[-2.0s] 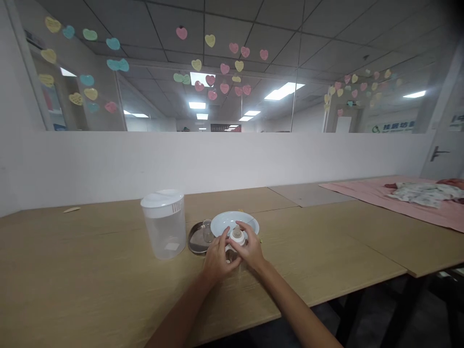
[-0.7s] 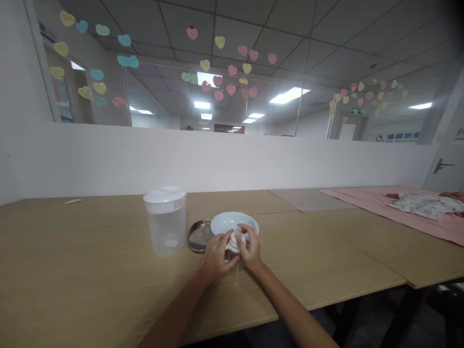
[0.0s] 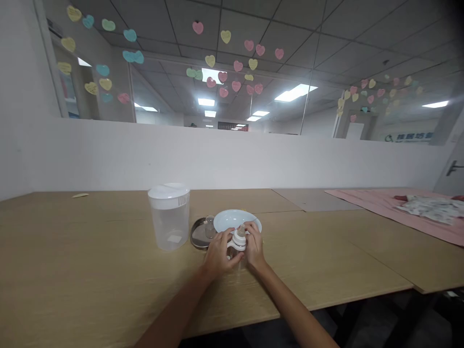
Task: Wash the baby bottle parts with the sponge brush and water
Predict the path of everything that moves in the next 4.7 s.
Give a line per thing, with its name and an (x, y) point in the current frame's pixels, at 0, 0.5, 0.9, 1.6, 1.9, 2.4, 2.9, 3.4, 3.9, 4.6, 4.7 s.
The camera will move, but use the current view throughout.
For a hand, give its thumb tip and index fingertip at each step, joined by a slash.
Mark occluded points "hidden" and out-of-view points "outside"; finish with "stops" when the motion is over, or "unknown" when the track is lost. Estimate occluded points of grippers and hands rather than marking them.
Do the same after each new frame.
left hand: (241, 254)/(235, 230) (240, 254)/(234, 237) (241, 253)/(236, 237) (239, 252)/(234, 224) (238, 254)/(234, 222) (241, 252)/(236, 228) (238, 251)/(233, 227) (210, 230)/(208, 218) (206, 246)/(212, 224) stops

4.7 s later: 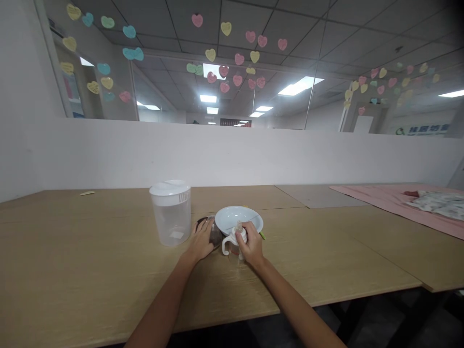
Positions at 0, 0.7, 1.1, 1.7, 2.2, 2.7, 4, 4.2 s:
clear plastic bottle cap: (211, 225) (210, 227) (210, 218) (236, 228) stops
left hand: (209, 243)/(216, 221) (212, 235)/(212, 227) (215, 219)/(208, 214) (237, 236)/(239, 220) stops
right hand: (238, 233)/(237, 230) (238, 233)/(238, 230) (236, 234)/(239, 225) (231, 240)/(240, 217) stops

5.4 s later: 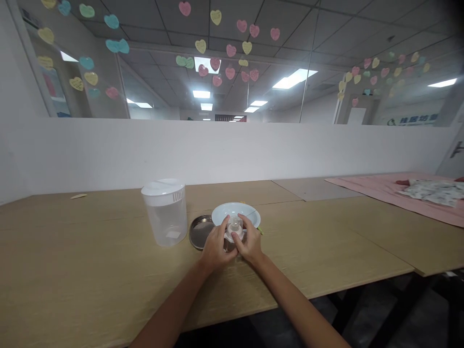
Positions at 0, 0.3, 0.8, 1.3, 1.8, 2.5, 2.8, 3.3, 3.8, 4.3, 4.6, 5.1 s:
clear plastic bottle cap: (235, 223) (237, 223) (238, 223) (240, 222) (254, 213) (245, 219) (245, 221) hidden hidden hidden hidden hidden
right hand: (234, 233)/(238, 216) (236, 231)/(240, 215) (238, 230)/(240, 215) (240, 230)/(245, 213) (250, 221)/(255, 209) (248, 229)/(243, 217) (248, 229)/(241, 222) (244, 224)/(238, 228) (232, 233)/(235, 226) (240, 229)/(237, 217) (242, 226)/(241, 215) (246, 223)/(244, 214)

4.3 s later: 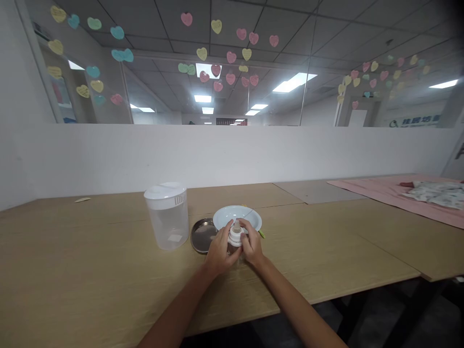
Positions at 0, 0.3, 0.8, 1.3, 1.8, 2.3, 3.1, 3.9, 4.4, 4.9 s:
white bottle collar with nipple: (236, 231) (236, 231) (237, 231) (236, 231) (253, 218) (260, 216) (254, 217) (251, 217) (251, 222) (249, 221)
right hand: (242, 232)/(238, 220) (244, 229)/(242, 218) (248, 226)/(245, 217) (234, 239)/(234, 225) (251, 227)/(259, 215) (255, 218)/(269, 215) (250, 218)/(257, 215) (247, 221)/(254, 214) (245, 220)/(249, 221) (247, 220)/(249, 218)

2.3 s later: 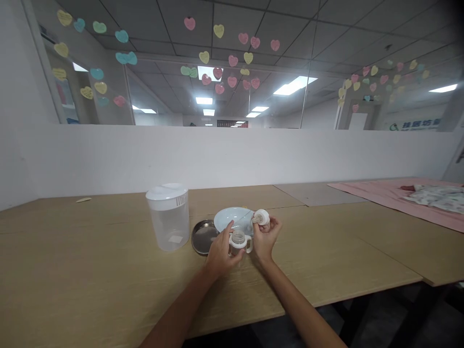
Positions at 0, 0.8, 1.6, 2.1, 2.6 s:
white bottle collar with nipple: (261, 217) (255, 219) (252, 219) (252, 224) (250, 223)
right hand: (256, 220)/(270, 217) (251, 220)/(258, 217) (248, 222)/(255, 216) (246, 222)/(250, 223) (248, 222)/(250, 220)

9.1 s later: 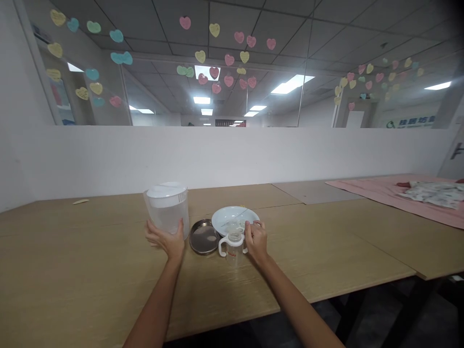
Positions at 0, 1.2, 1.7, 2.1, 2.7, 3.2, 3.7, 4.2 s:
translucent pitcher with white lid: (168, 214) (183, 206) (198, 211) (199, 212) (206, 214) (206, 214) (178, 206) (175, 208)
left hand: (181, 218)/(147, 220) (193, 220)/(164, 212) (200, 226)/(188, 209) (201, 226)/(190, 210) (202, 232)/(181, 210) (204, 232)/(185, 210) (190, 221)/(157, 214) (187, 219)/(157, 216)

